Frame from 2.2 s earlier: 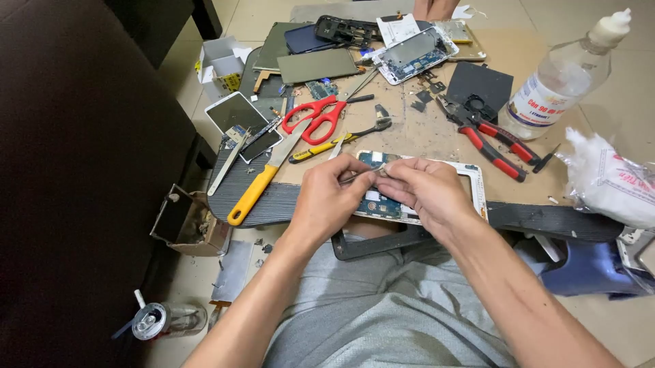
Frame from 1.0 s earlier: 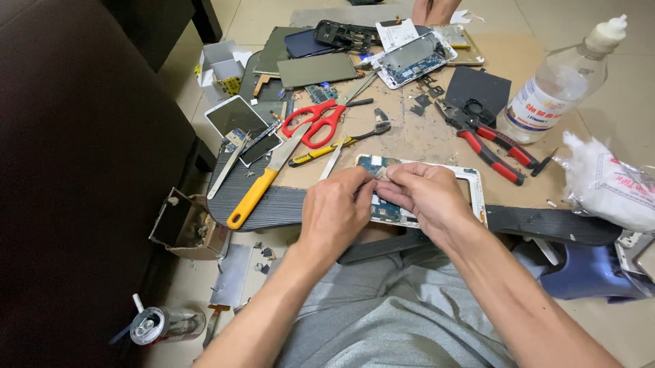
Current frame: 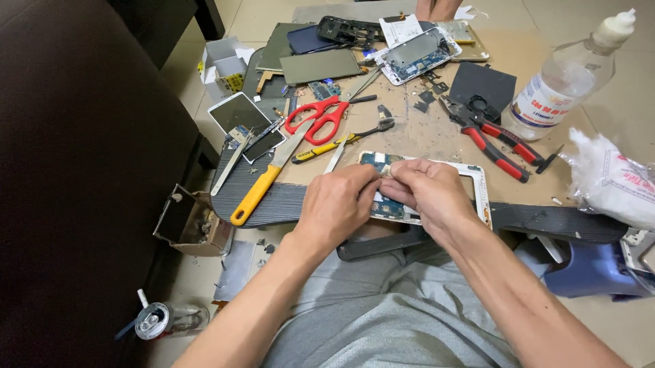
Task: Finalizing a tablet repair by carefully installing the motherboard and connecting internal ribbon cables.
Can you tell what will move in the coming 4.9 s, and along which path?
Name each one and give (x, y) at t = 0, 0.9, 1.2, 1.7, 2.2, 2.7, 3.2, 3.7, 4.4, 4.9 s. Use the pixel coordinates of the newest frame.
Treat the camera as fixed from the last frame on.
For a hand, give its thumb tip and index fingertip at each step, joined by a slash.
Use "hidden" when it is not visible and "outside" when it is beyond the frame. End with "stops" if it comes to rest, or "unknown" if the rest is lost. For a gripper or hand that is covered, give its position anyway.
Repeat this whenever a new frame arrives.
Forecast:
yellow-handled knife: (273, 170) (273, 170) (273, 170) (273, 170) (273, 170) (273, 170) (273, 170) (273, 170) (269, 170) (306, 172)
metal tweezers: (370, 179) (368, 181) (361, 181) (345, 183) (351, 179) (364, 176) (357, 177) stops
small metal shield plate: (386, 171) (384, 171) (384, 171) (384, 173) (386, 175) (387, 175) (382, 173) (398, 167) stops
left hand: (372, 181)/(374, 186) (369, 181)/(372, 184) (367, 180)/(368, 184) (354, 182)/(360, 180) (361, 179)/(364, 178) (374, 176)/(375, 176) (367, 175)/(370, 176) (364, 180)/(363, 177) (299, 153)/(287, 140) (284, 168)/(287, 154)
right hand: (393, 168)/(391, 169) (394, 169)/(392, 169) (391, 167)/(390, 169) (387, 173)/(384, 162) (397, 178)/(404, 166) (389, 183)/(397, 178) (385, 177)/(394, 170) (400, 170)/(400, 165) (404, 158)/(405, 154) (402, 161)/(403, 150)

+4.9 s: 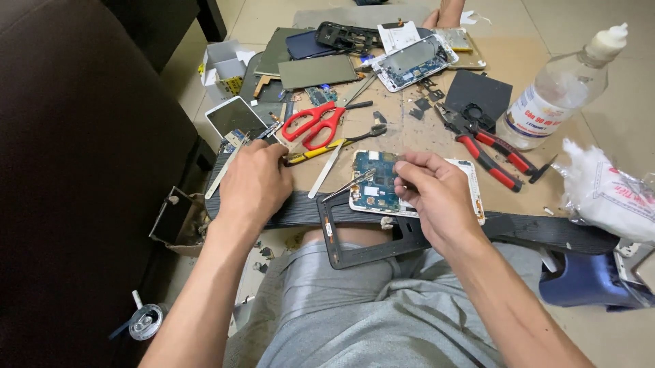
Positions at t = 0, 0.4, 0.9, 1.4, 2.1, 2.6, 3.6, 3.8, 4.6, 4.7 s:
yellow-handled knife: (305, 175) (337, 178) (382, 182) (378, 185) (377, 191) (377, 191) (375, 193) (378, 195) (374, 179) (371, 177)
left hand: (284, 170)/(287, 156) (337, 161)/(344, 151) (383, 181)/(384, 165) (381, 179)/(385, 168) (380, 174)/(391, 162) (383, 182)/(388, 166) (378, 179)/(388, 166) (384, 186)/(389, 169) (377, 176)/(383, 164) (376, 175)/(381, 176)
right hand: (400, 165)/(401, 155) (398, 168)/(396, 162) (390, 179)/(390, 164) (392, 178)/(394, 168) (395, 175)/(395, 166) (394, 179)/(395, 169) (394, 179)/(397, 172) (396, 179)/(398, 172) (409, 168)/(407, 164) (407, 169)/(407, 168)

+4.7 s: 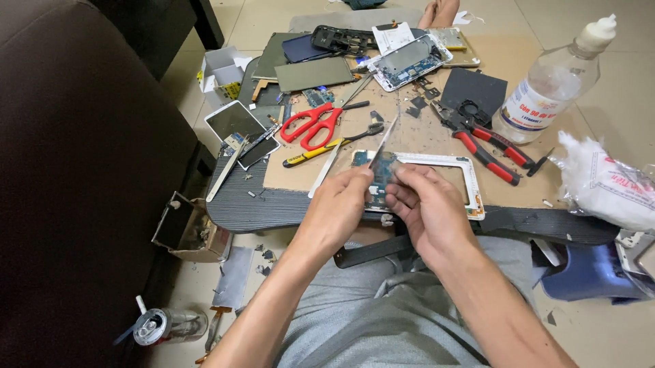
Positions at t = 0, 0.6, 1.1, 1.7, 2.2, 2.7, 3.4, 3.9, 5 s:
yellow-handled knife: (363, 178) (376, 189) (377, 190) (375, 188) (372, 187) (372, 183) (372, 183) (372, 185) (359, 172)
left hand: (369, 175)/(375, 176) (382, 190)/(378, 167) (385, 181)/(383, 164) (388, 186)/(387, 168) (377, 178)/(380, 164) (379, 176)/(381, 155) (374, 175)/(380, 158) (375, 179)/(380, 158) (360, 169)/(364, 169)
right hand: (400, 169)/(400, 167) (390, 175)/(388, 173) (394, 172)/(390, 172) (394, 175)/(394, 175) (393, 170)/(391, 172) (394, 161)/(391, 160) (391, 165)/(389, 164) stops

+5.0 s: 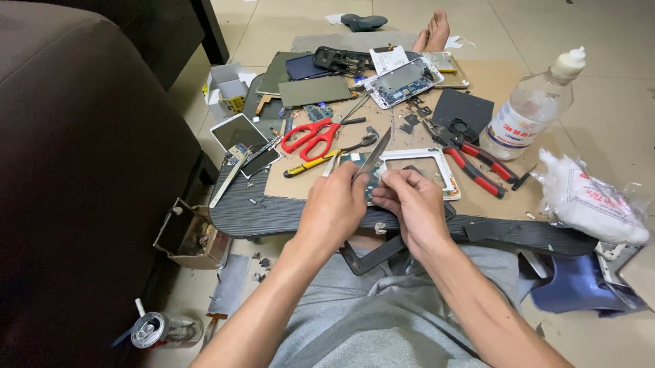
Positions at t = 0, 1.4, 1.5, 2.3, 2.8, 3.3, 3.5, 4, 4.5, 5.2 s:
yellow-handled knife: (355, 180) (362, 186) (360, 184) (366, 185) (360, 189) (365, 185) (365, 185) (362, 186) (360, 187) (355, 198)
left hand: (356, 177)/(360, 178) (371, 182)/(368, 189) (365, 180)/(365, 186) (369, 183)/(365, 189) (363, 182)/(362, 190) (366, 184)/(367, 187) (369, 186)/(369, 186) (363, 182)/(362, 188) (365, 184)/(364, 191) (360, 180)/(367, 195)

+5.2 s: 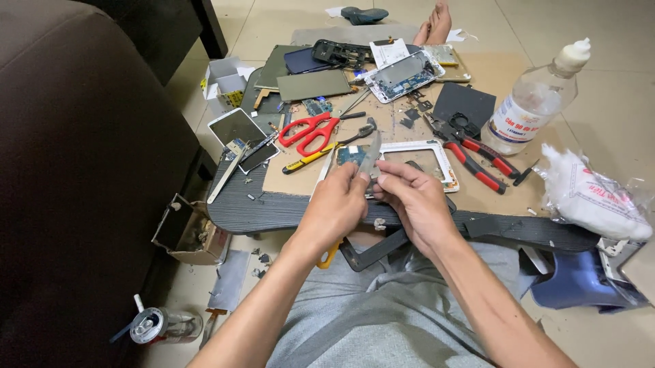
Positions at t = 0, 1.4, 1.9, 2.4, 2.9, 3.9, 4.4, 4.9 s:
yellow-handled knife: (355, 194) (370, 181) (371, 177) (373, 177) (373, 177) (372, 177) (369, 176) (340, 199)
left hand: (360, 176)/(367, 192) (372, 183)/(372, 190) (371, 182)/(373, 190) (374, 180)/(374, 189) (374, 180)/(374, 189) (374, 181)/(374, 188) (368, 181)/(370, 187) (351, 171)/(358, 180)

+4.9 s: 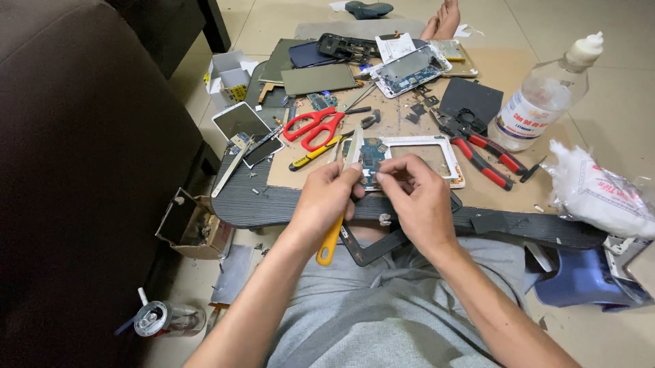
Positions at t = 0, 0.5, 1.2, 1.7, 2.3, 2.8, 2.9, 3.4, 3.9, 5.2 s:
yellow-handled knife: (343, 194) (345, 193) (347, 195) (292, 156) (301, 159) (299, 174) stops
metal tweezers: (338, 184) (338, 184) (338, 184) (338, 184) (338, 184) (350, 183) (348, 172) stops
white tablet frame with blue motherboard: (401, 165) (401, 165) (401, 165) (402, 165) (408, 173) (408, 175) (409, 175) (412, 175) (414, 179) (416, 180)
left hand: (354, 167)/(361, 176) (359, 174)/(363, 179) (359, 177)/(357, 178) (298, 152)/(303, 139) (307, 158)/(305, 148) (346, 193)/(342, 185) (342, 182)/(341, 173) (349, 175)/(356, 168) (354, 181)/(356, 178) (353, 176)/(354, 175)
right hand: (381, 177)/(381, 172) (374, 182)/(387, 167) (374, 182)/(374, 172) (378, 171)/(374, 166) (387, 182)/(386, 178) (392, 169)/(397, 168) (395, 161)/(399, 161) (388, 166)/(383, 159) (391, 176)/(381, 166) (372, 182)/(375, 167)

